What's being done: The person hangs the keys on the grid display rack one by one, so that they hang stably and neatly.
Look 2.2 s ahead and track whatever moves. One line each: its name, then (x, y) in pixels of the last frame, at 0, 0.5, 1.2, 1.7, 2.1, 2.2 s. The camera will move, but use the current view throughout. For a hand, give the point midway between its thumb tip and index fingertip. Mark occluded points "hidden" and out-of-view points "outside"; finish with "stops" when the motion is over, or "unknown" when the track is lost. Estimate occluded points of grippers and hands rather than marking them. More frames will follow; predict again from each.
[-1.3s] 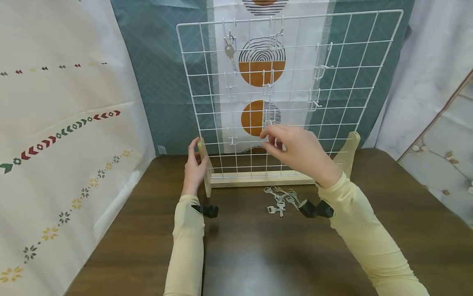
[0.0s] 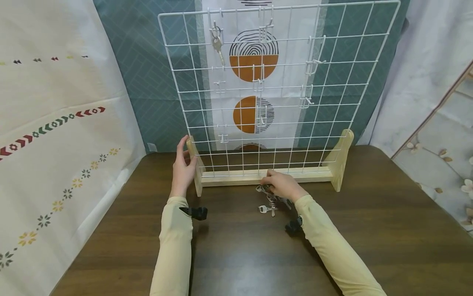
silver key on a ring: (272, 191) (272, 189) (277, 174) (270, 105) (276, 43) (275, 39)
right hand: (263, 186) (267, 188) (271, 158) (272, 86) (277, 19) (276, 12)

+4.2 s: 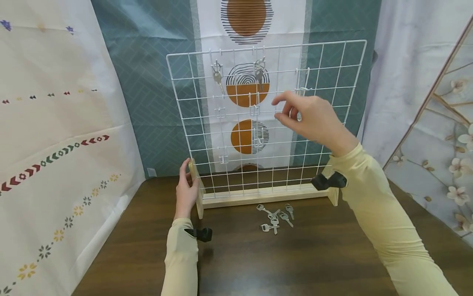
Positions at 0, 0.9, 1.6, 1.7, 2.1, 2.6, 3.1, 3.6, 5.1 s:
silver key on a ring: (275, 224) (275, 224) (275, 224) (275, 224) (275, 222) (275, 221) (276, 199) (290, 151) (299, 98)
right hand: (273, 109) (268, 176) (266, 213) (267, 218) (272, 220) (273, 213) (272, 192) (288, 139) (308, 86)

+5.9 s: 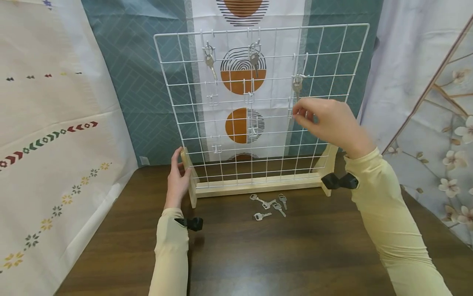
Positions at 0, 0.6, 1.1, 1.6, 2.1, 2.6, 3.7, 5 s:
silver key on a ring: (256, 198) (256, 198) (256, 198) (256, 198) (255, 198) (259, 205) (267, 194) (255, 105)
right hand: (294, 115) (279, 167) (272, 184) (262, 203) (256, 204) (259, 206) (261, 187) (252, 93)

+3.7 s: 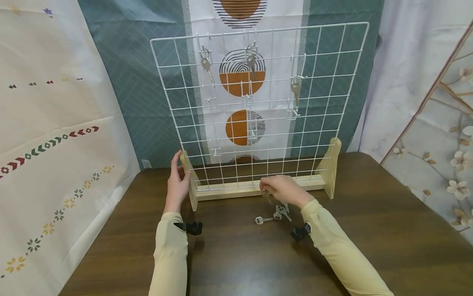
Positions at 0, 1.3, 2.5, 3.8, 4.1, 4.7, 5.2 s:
silver key on a ring: (267, 197) (252, 107) (248, 105) stops
silver key on a ring: (284, 212) (284, 212) (284, 212) (286, 214) (284, 210) (281, 177) (300, 129)
right hand: (261, 190) (248, 96) (265, 138) (277, 208) (276, 202) (277, 170) (299, 115)

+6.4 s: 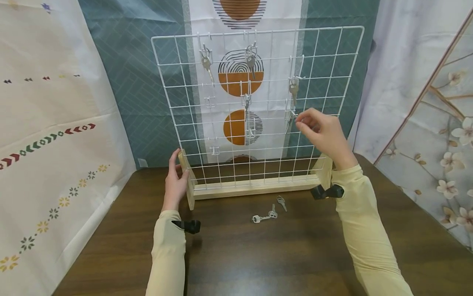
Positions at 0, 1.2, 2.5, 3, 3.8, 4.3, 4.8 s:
silver key on a ring: (273, 212) (272, 213) (253, 143) (252, 142) stops
right hand: (295, 124) (269, 215) (251, 136) (249, 133) (276, 179) (276, 198) (280, 200)

